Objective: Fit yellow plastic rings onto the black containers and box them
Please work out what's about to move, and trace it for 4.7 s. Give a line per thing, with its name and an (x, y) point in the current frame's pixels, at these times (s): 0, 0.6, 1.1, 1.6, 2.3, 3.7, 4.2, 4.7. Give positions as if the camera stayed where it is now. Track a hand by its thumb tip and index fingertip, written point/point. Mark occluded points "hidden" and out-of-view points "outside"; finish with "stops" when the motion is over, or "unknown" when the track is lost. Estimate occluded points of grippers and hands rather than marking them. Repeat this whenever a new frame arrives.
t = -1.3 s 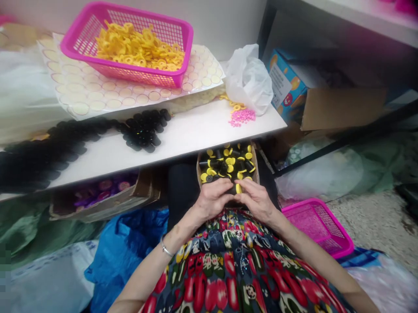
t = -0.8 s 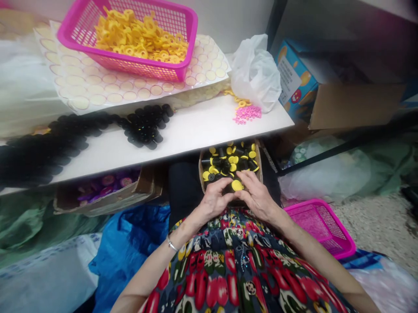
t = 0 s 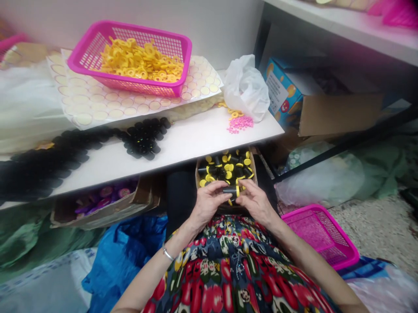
black container with yellow cap: (231, 190) (229, 190) (224, 190) (228, 197) (223, 192) (230, 190) (236, 202) (232, 200)
left hand: (231, 197)/(229, 186) (228, 194)/(225, 184) (225, 195)/(223, 184) (228, 202)/(226, 190) (221, 197)/(223, 185) (232, 195)/(229, 184) (236, 210)/(238, 195) (236, 209)/(241, 195)
right hand: (236, 197)/(234, 188) (233, 195)/(231, 184) (230, 196)/(226, 187) (232, 187)/(231, 196) (233, 183)/(221, 185) (240, 188)/(231, 184) (235, 212)/(229, 189) (230, 203)/(225, 194)

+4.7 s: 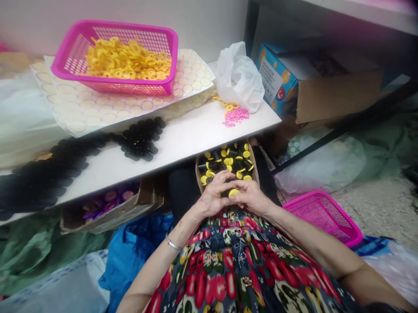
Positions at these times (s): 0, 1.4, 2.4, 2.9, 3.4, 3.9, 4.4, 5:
black container with yellow cap: (232, 193) (231, 185) (240, 206) (233, 196) (240, 198) (237, 198) (242, 199) (238, 194)
left hand: (237, 202)/(240, 188) (234, 192)/(233, 181) (235, 216)/(243, 200) (237, 204)/(238, 193) (234, 208)/(241, 199) (235, 200)/(240, 200) (238, 209)/(242, 194) (232, 199)/(236, 189)
right hand: (230, 197)/(225, 188) (238, 184)/(230, 181) (243, 210)/(238, 203) (241, 201)/(231, 190) (242, 203)/(235, 197) (241, 204)/(238, 193) (245, 190)/(243, 198) (238, 206)/(234, 184)

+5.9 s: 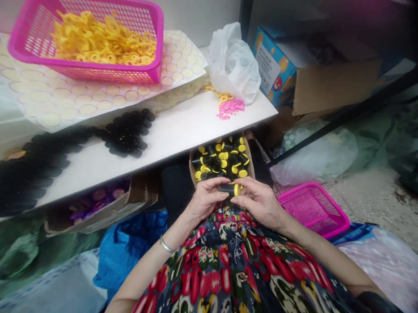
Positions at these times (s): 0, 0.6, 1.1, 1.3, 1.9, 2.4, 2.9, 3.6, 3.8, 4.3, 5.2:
black container with yellow cap: (230, 190) (231, 188) (229, 182) (232, 184) (227, 190) (230, 185) (232, 193) (232, 191) (232, 192) (229, 183) (219, 175)
left hand: (228, 197)/(228, 182) (229, 195)/(236, 179) (224, 188)/(222, 176) (224, 187)/(223, 177) (225, 194)/(224, 182) (227, 188)/(232, 181) (234, 197)/(236, 189) (228, 190)/(233, 193) (231, 198)/(233, 188) (225, 190)/(226, 178) (221, 181)/(220, 166)
right hand: (233, 201)/(232, 184) (242, 169)/(227, 182) (234, 189)/(230, 179) (237, 192)/(233, 184) (231, 199)/(227, 185) (234, 193)/(224, 174) (237, 202)/(232, 190) (235, 201)/(233, 188) (235, 201)/(234, 191) (228, 198)/(228, 172) (216, 180)/(207, 167)

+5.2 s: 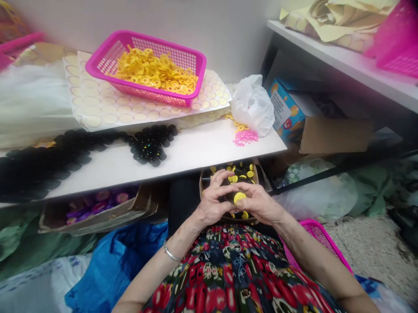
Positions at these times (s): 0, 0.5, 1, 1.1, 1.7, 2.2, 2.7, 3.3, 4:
black container with yellow cap: (238, 199) (233, 202) (212, 184) (190, 169) (213, 180) (225, 206) (221, 206) (218, 207) (219, 204)
left hand: (238, 204)/(240, 191) (238, 214)/(240, 194) (219, 190)/(216, 179) (197, 172)/(190, 164) (216, 185)/(211, 172) (229, 211)/(229, 207) (221, 211)/(223, 211) (217, 211)/(218, 209) (219, 201)/(217, 205)
right hand: (238, 204)/(227, 189) (229, 205)/(227, 191) (227, 193)/(224, 185) (228, 193)/(227, 190) (235, 190)/(234, 187) (243, 200)/(243, 199) (244, 201)/(243, 201) (255, 152)/(253, 153) (254, 139)/(252, 141)

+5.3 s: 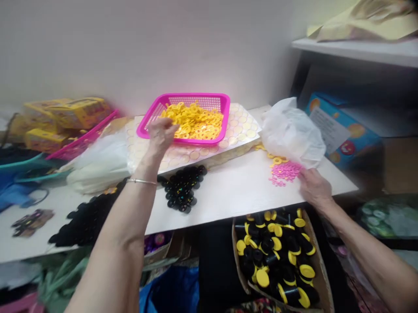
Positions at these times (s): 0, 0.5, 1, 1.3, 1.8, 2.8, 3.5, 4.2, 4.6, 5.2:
black container: (186, 208) (186, 208) (190, 214) (245, 197) (260, 192) (260, 191) (258, 193) (258, 191) (259, 191) (255, 190)
yellow plastic ring: hidden hidden hidden hidden hidden hidden hidden (272, 157) (271, 155) (258, 188)
left hand: (178, 130)/(175, 131) (183, 213)/(175, 212) (203, 214)/(194, 208) (248, 202)/(247, 196) (264, 198)/(262, 190) (265, 198)/(263, 191) (263, 197)/(264, 194) (262, 198)/(262, 192) stops
right hand: (302, 178)/(298, 176) (300, 178)/(298, 178) (291, 189)/(287, 190) (273, 195)/(271, 197) (275, 192)/(272, 196) (275, 192)/(274, 196) (261, 189)/(261, 194) (278, 161)/(272, 161) (275, 163)/(273, 162) (261, 192)/(261, 187)

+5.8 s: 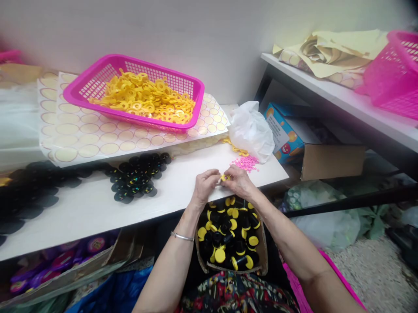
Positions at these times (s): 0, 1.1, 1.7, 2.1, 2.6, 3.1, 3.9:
black container: (221, 181) (224, 184) (225, 185) (219, 184) (231, 194) (238, 217) (235, 229)
yellow plastic ring: (223, 177) (225, 179) (226, 182) (220, 179) (233, 190) (242, 215) (238, 229)
left hand: (220, 178)/(222, 174) (225, 175)/(226, 178) (226, 175)/(226, 178) (228, 184)/(216, 176) (235, 200)/(227, 177) (241, 225)/(236, 192) (240, 243)/(238, 207)
right hand: (222, 182)/(225, 181) (227, 174)/(224, 175) (226, 173)/(226, 177) (226, 176)/(227, 178) (242, 178)/(236, 189) (243, 213)/(236, 209) (238, 237)/(225, 219)

